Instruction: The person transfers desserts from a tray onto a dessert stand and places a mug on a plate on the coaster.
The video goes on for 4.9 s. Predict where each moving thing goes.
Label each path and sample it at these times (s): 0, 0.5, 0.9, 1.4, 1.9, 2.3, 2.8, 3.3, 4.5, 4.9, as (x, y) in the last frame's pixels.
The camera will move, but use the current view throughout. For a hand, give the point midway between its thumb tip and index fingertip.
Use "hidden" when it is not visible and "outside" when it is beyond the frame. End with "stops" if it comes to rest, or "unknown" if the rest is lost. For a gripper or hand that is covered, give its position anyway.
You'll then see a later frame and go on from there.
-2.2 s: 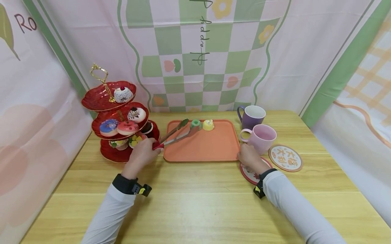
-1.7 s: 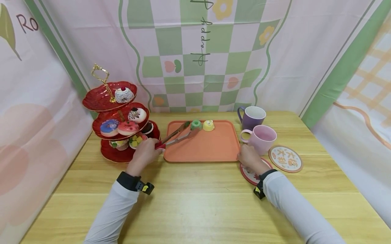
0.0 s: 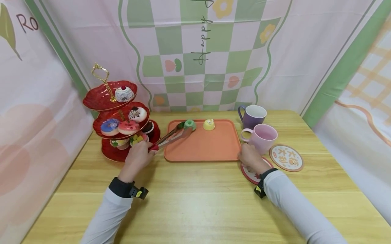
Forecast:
metal tongs with red handle: (169, 138) (164, 140) (161, 141) (156, 143) (150, 141) (146, 140) (138, 138) (129, 132) (157, 147) (162, 149)
small green cake: (190, 125) (185, 127) (185, 127) (182, 126) (177, 123) (174, 121) (169, 113) (206, 148) stops
left hand: (161, 151) (154, 155) (151, 155) (146, 156) (138, 155) (135, 154) (125, 155) (113, 155) (144, 163) (149, 165)

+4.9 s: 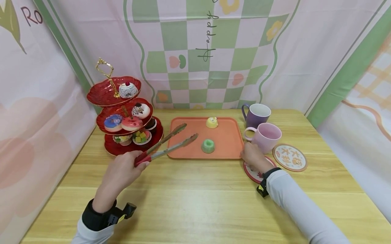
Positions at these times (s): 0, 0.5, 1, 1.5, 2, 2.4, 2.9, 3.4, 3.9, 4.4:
metal tongs with red handle: (165, 146) (173, 151) (182, 152) (186, 154) (186, 153) (180, 152) (171, 150) (159, 144) (147, 141) (137, 138)
small green cake: (208, 146) (208, 146) (208, 146) (210, 145) (209, 145) (204, 143) (195, 140) (184, 129) (174, 122) (165, 115)
left hand: (152, 162) (163, 164) (172, 166) (176, 166) (175, 167) (170, 166) (160, 164) (147, 162) (134, 159) (123, 158)

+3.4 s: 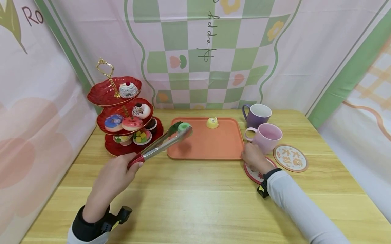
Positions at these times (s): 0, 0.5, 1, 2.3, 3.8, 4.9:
metal tongs with red handle: (159, 144) (147, 141) (138, 138) (87, 121) (76, 118) (88, 123)
small green cake: (184, 129) (174, 122) (165, 116) (116, 84) (104, 90) (104, 90)
left hand: (147, 162) (134, 159) (123, 158) (74, 151) (64, 147) (73, 155)

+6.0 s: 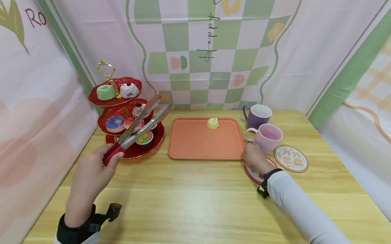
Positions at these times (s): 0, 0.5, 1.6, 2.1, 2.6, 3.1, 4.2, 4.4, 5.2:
metal tongs with red handle: (137, 129) (150, 133) (174, 140) (181, 138) (188, 137) (194, 135) (194, 135) (192, 137) (177, 140)
small yellow cake: (213, 123) (213, 123) (213, 123) (213, 123) (213, 123) (213, 123) (210, 123) (209, 125) (198, 127)
left hand: (124, 150) (140, 150) (165, 155) (173, 153) (181, 151) (189, 147) (188, 148) (186, 150) (169, 155)

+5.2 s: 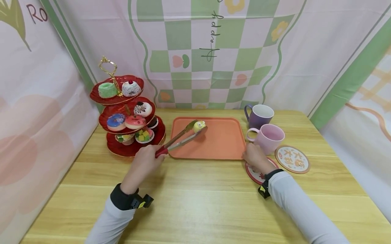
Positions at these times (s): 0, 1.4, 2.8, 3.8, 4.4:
metal tongs with red handle: (179, 140) (144, 135) (89, 125) (83, 126) (89, 124)
small yellow cake: (199, 126) (169, 111) (112, 86) (116, 97) (116, 97)
left hand: (171, 154) (131, 154) (76, 155) stops

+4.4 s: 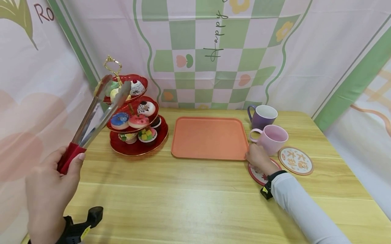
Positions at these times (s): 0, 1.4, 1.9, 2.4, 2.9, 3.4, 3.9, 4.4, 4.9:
metal tongs with red handle: (93, 122) (162, 126) (175, 131) (184, 135) (194, 135) (199, 135) (202, 135) stops
left hand: (79, 152) (152, 143) (165, 146) (175, 147) (186, 146) (191, 147) (194, 148) (194, 150) (194, 146)

